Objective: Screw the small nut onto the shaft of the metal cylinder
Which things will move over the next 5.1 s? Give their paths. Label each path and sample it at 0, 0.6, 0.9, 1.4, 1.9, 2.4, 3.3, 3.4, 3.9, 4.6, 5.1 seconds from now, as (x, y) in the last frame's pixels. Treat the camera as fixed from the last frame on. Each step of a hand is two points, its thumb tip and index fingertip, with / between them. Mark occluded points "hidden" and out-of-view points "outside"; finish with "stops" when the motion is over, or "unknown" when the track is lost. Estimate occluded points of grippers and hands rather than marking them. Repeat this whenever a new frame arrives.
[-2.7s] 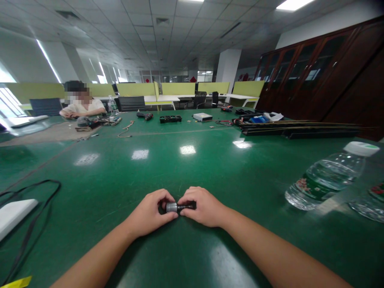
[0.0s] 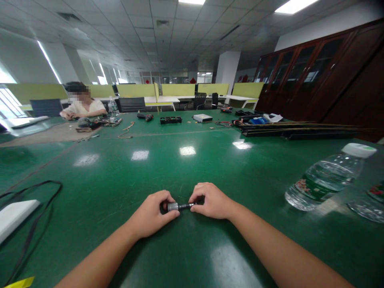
small black nut: (192, 205) (197, 200) (193, 202) (181, 206) (182, 208) (184, 207) (187, 207) (187, 207) (192, 205) (185, 205) (183, 208)
right hand: (191, 210)/(190, 207) (197, 205)/(194, 202) (191, 209)/(188, 203) (182, 211)/(179, 208) (184, 213)/(180, 209) (186, 213)/(182, 209) (188, 213)/(186, 209) (188, 212)/(187, 208) (192, 210)/(191, 207) (188, 212)/(182, 204) (186, 213)/(181, 209)

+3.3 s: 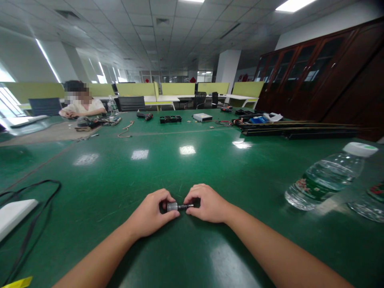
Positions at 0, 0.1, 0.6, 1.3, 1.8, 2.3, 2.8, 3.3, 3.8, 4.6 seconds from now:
small black nut: (187, 206) (187, 206) (192, 204) (185, 205) (183, 207) (181, 208) (183, 208) (184, 208) (187, 207) (199, 194)
right hand: (188, 213)/(185, 208) (188, 212)/(186, 208) (192, 209)/(191, 206) (188, 212)/(182, 204) (186, 212)/(181, 209) (184, 213)/(179, 210) (186, 214)/(181, 211) (185, 215)/(184, 210) (187, 214)/(186, 209) (198, 198)/(197, 196)

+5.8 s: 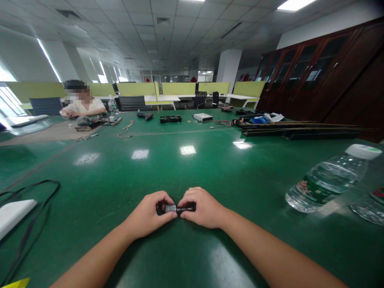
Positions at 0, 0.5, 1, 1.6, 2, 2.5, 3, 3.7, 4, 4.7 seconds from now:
small black nut: (179, 210) (179, 210) (181, 209) (183, 209) (185, 209) (188, 207) (199, 200) (180, 208) stops
right hand: (181, 217)/(178, 211) (182, 215)/(177, 211) (184, 215)/(180, 212) (186, 214)/(182, 211) (188, 213)/(184, 211) (188, 214)/(187, 210) (199, 205)/(197, 202) (185, 213)/(178, 204) (182, 214)/(178, 208) (181, 215)/(176, 211)

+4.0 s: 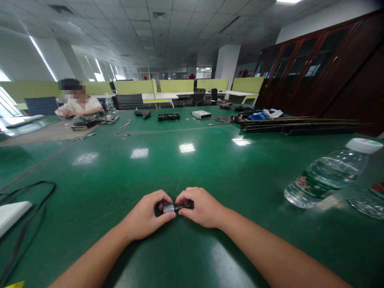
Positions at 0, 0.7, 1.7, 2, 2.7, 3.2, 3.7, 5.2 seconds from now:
small black nut: (177, 207) (177, 208) (179, 208) (181, 208) (183, 207) (188, 203) (195, 199) (178, 207)
right hand: (180, 212)/(176, 206) (178, 214)/(174, 210) (183, 213)/(177, 210) (183, 212)/(179, 210) (184, 212)/(183, 208) (189, 208)/(187, 206) (195, 204)/(193, 200) (178, 214)/(176, 208)

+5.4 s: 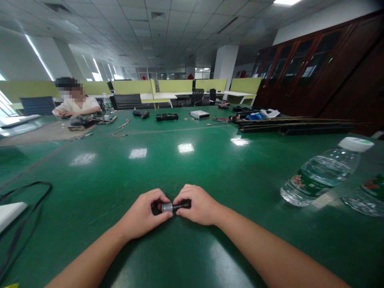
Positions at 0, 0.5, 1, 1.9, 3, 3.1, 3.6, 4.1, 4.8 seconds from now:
small black nut: (175, 207) (176, 208) (177, 208) (181, 207) (191, 201) (193, 197) (190, 201) (177, 208) (176, 208)
right hand: (179, 213)/(173, 209) (178, 213)/(174, 210) (179, 214)/(176, 210) (182, 214)/(181, 209) (190, 206)/(189, 203) (193, 203)/(191, 199) (189, 208)/(187, 204) (179, 214)/(174, 207) (177, 214)/(174, 211)

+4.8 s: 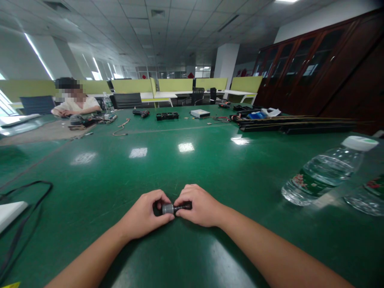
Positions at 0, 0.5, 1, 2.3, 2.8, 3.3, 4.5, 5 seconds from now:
small black nut: (176, 208) (177, 208) (178, 208) (185, 206) (186, 205) (192, 200) (178, 208) (176, 208)
right hand: (177, 214)/(174, 210) (178, 215)/(176, 210) (180, 215)/(177, 210) (186, 210)/(185, 208) (188, 209)/(186, 207) (193, 204)/(190, 202) (181, 212)/(177, 208) (178, 215)/(175, 211)

